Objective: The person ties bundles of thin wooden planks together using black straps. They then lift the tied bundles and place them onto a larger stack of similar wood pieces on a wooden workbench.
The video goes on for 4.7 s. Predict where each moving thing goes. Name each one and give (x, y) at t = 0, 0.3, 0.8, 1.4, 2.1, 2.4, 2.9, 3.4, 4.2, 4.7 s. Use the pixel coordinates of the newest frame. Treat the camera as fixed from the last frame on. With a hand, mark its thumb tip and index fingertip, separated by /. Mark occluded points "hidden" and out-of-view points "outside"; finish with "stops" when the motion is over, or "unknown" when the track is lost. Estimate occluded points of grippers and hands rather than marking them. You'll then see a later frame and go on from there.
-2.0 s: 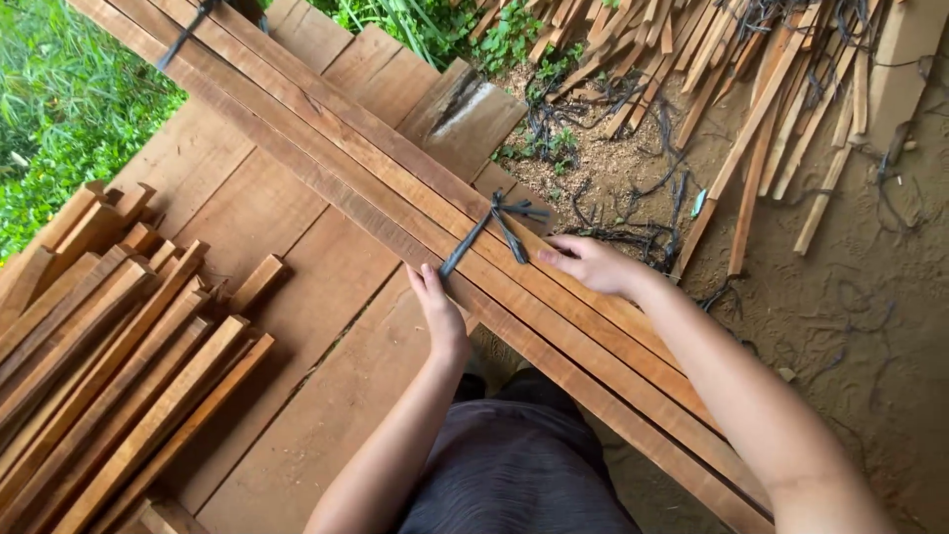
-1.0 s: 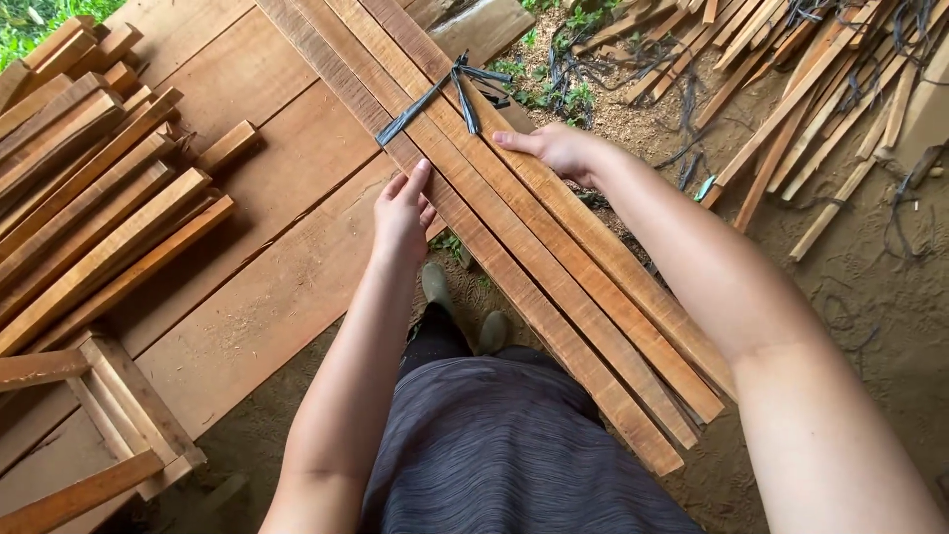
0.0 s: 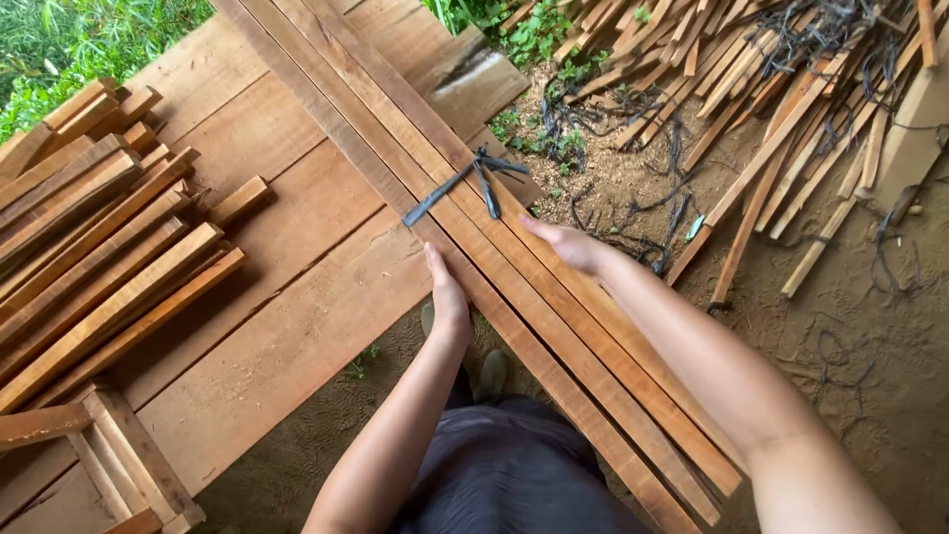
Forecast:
bundle of wooden planks tied with black straps: (338, 82) (342, 95) (378, 129) (384, 134) (372, 108) (404, 63) stops
left hand: (425, 254)/(438, 244) (350, 204)/(361, 204) (302, 113)/(344, 112) (306, 114)/(351, 120) (321, 160)/(284, 143) (341, 223)/(298, 201) (299, 344)/(248, 325) outside/(41, 521) outside outside
right hand: (521, 220)/(524, 222) (487, 144)/(495, 150) (396, 76)/(405, 95) (404, 77)/(402, 106) (385, 143)/(402, 93) (385, 232)/(389, 172) (378, 333)/(372, 275) (191, 476)/(183, 419) (79, 471)/(81, 421) outside

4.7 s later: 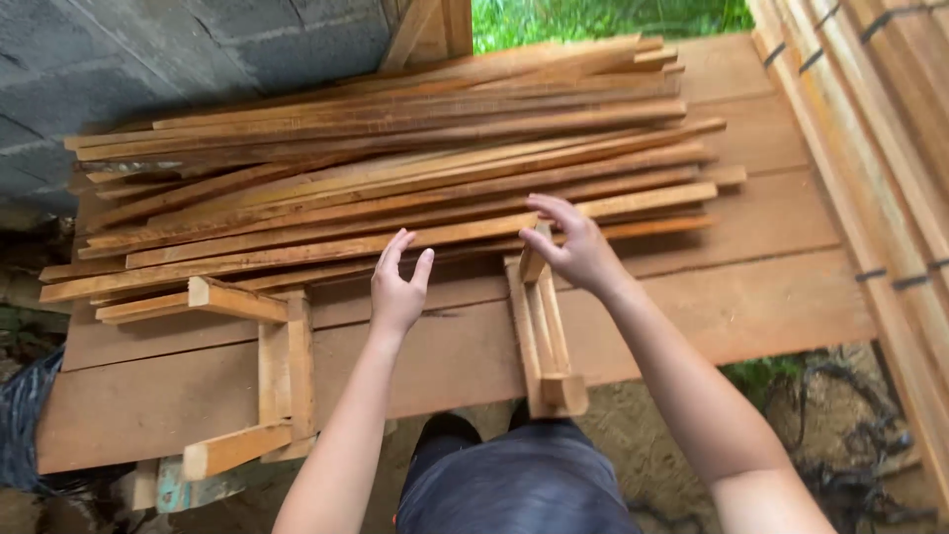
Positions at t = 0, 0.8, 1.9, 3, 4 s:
long thick golden wooden plank: (383, 243) (383, 243) (383, 243) (396, 258) (383, 180)
left hand: (430, 251)/(413, 232) (353, 252)/(339, 233) (376, 233)/(353, 212) (364, 265)/(351, 240) (359, 204)/(357, 198)
right hand: (523, 234)/(527, 199) (446, 262)/(456, 230) (438, 206)/(455, 173) (454, 247)/(460, 222) (454, 198)/(462, 192)

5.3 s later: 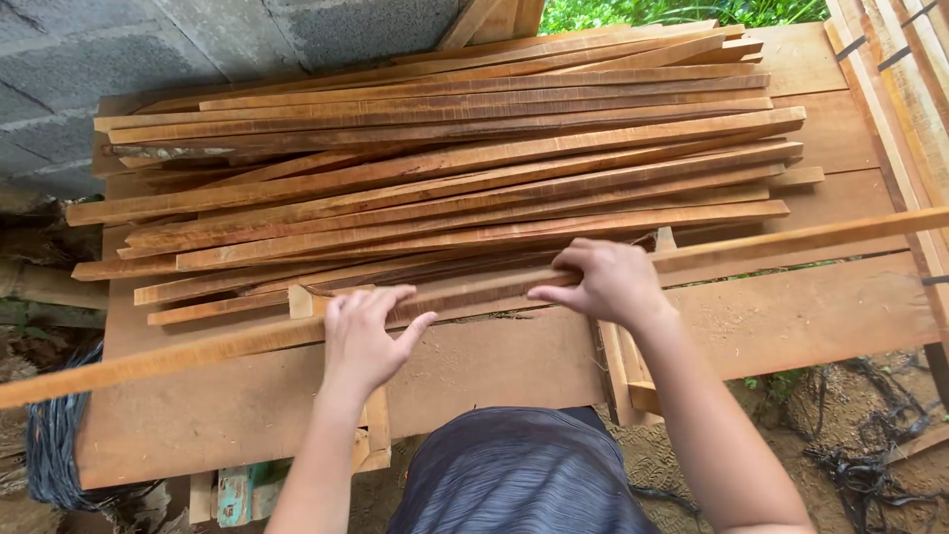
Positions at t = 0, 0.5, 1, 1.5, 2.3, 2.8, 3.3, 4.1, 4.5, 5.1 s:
thin wooden plank with a dark middle: (482, 292) (493, 310) (491, 314) (490, 348) (482, 390) (486, 393) (494, 388) (486, 383) stops
left hand: (433, 320)/(410, 290) (443, 328)/(429, 307) (449, 331)/(437, 312) (461, 361)/(443, 343) (458, 402)/(443, 385) (461, 408)/(445, 390) (462, 401)/(447, 381) (444, 400)/(437, 383) (455, 394)/(446, 381) (456, 394)/(443, 377)
right hand: (530, 298)/(562, 269) (519, 319)/(532, 292) (517, 318)/(526, 294) (521, 356)/(538, 337) (519, 396)/(535, 372) (519, 401)/(538, 378) (514, 398)/(529, 374) (508, 392)/(526, 367) stops

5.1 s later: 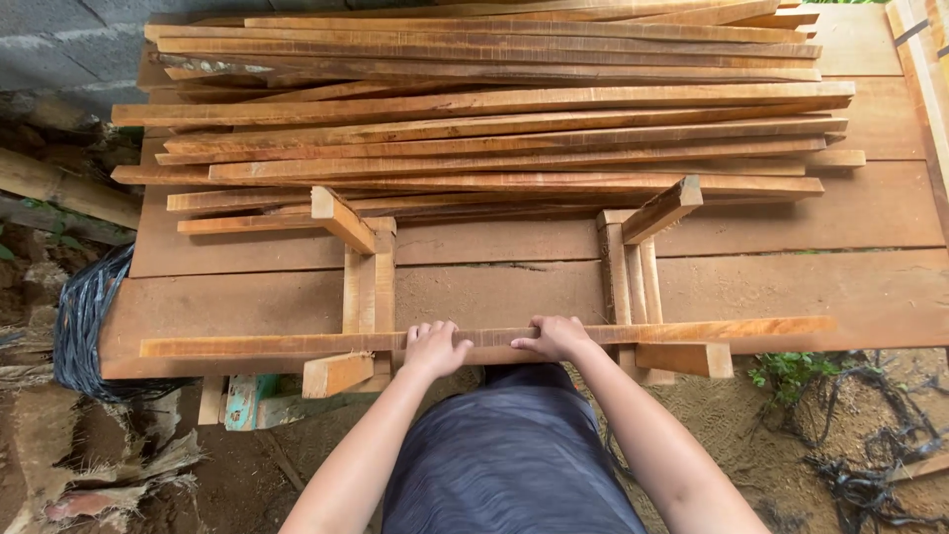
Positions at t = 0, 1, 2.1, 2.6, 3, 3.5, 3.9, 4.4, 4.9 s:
wooden plank with a pointed end: (507, 144) (507, 144) (509, 154) (513, 177) (511, 271) (511, 261) (511, 283) (507, 321) (511, 323)
left hand: (465, 342)/(454, 327) (497, 292)/(478, 275) (447, 170)/(431, 146) (443, 206)/(437, 170) (447, 295)/(437, 270) (461, 278)/(444, 249) (460, 304)/(450, 274) (469, 342)/(449, 307) (471, 349)/(442, 307)
right hand: (512, 346)/(536, 334) (520, 266)/(540, 245) (548, 164)/(555, 139) (597, 188)/(606, 154) (554, 281)/(560, 254) (524, 266)/(537, 244) (524, 286)/(531, 272) (525, 322)/(532, 311) (516, 331)/(539, 315)

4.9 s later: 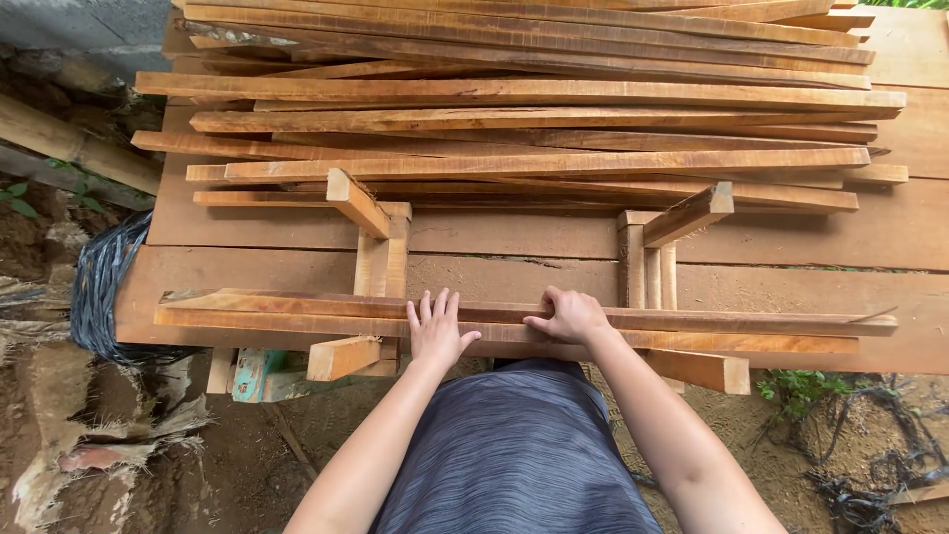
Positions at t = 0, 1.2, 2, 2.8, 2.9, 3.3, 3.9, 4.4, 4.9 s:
thin wooden plank with a dark middle: (504, 332) (504, 332) (508, 332) (512, 290) (523, 277) (515, 265) (512, 262) (512, 262) (516, 279)
left hand: (479, 336)/(453, 292) (482, 333)/(452, 288) (466, 353)/(460, 303) (465, 299)/(466, 284) (466, 284)/(465, 270) (468, 276)/(459, 259) (468, 329)/(459, 306) (467, 329)/(457, 308) (473, 332)/(457, 268)
right hand: (526, 322)/(551, 308) (524, 314)/(545, 296) (530, 353)/(543, 307) (560, 295)/(569, 283) (559, 283)/(569, 271) (556, 269)/(561, 253) (543, 325)/(557, 307) (542, 321)/(551, 306) (529, 293)/(542, 273)

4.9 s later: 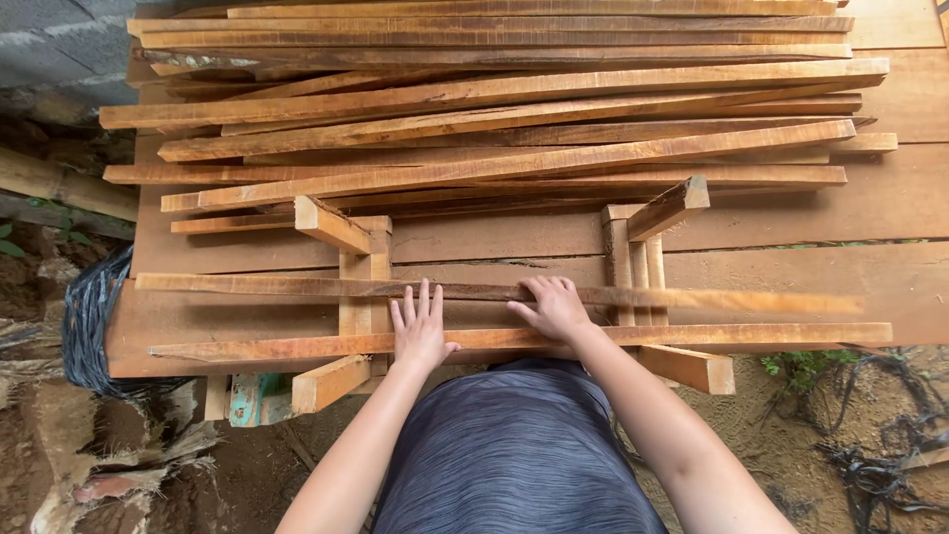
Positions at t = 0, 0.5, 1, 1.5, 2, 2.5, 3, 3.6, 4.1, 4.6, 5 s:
thin wooden plank with a dark middle: (497, 292) (494, 319) (506, 333) (497, 334) (501, 303) (501, 269) stops
shorter square-ended wooden plank: (526, 163) (526, 163) (526, 163) (526, 163) (526, 163) (526, 163) (512, 158) (507, 261) (512, 307) (514, 290) (513, 320)
left hand: (458, 349)/(437, 285) (459, 351)/(438, 309) (450, 346)/(443, 320) (449, 347)/(447, 322) (454, 323)/(450, 301) (463, 220)/(457, 209) (446, 172)/(440, 149) (424, 281)/(420, 248) (443, 320)/(439, 297) (441, 305)/(435, 283) (453, 346)/(431, 308)
right hand: (511, 306)/(524, 283) (512, 323)/(523, 310) (519, 345)/(524, 321) (525, 347)/(525, 321) (521, 314)/(525, 294) (531, 200)/(539, 182) (549, 164)/(559, 135) (567, 272)/(578, 237) (542, 315)/(553, 292) (535, 299)/(547, 276) (530, 340)/(545, 307)

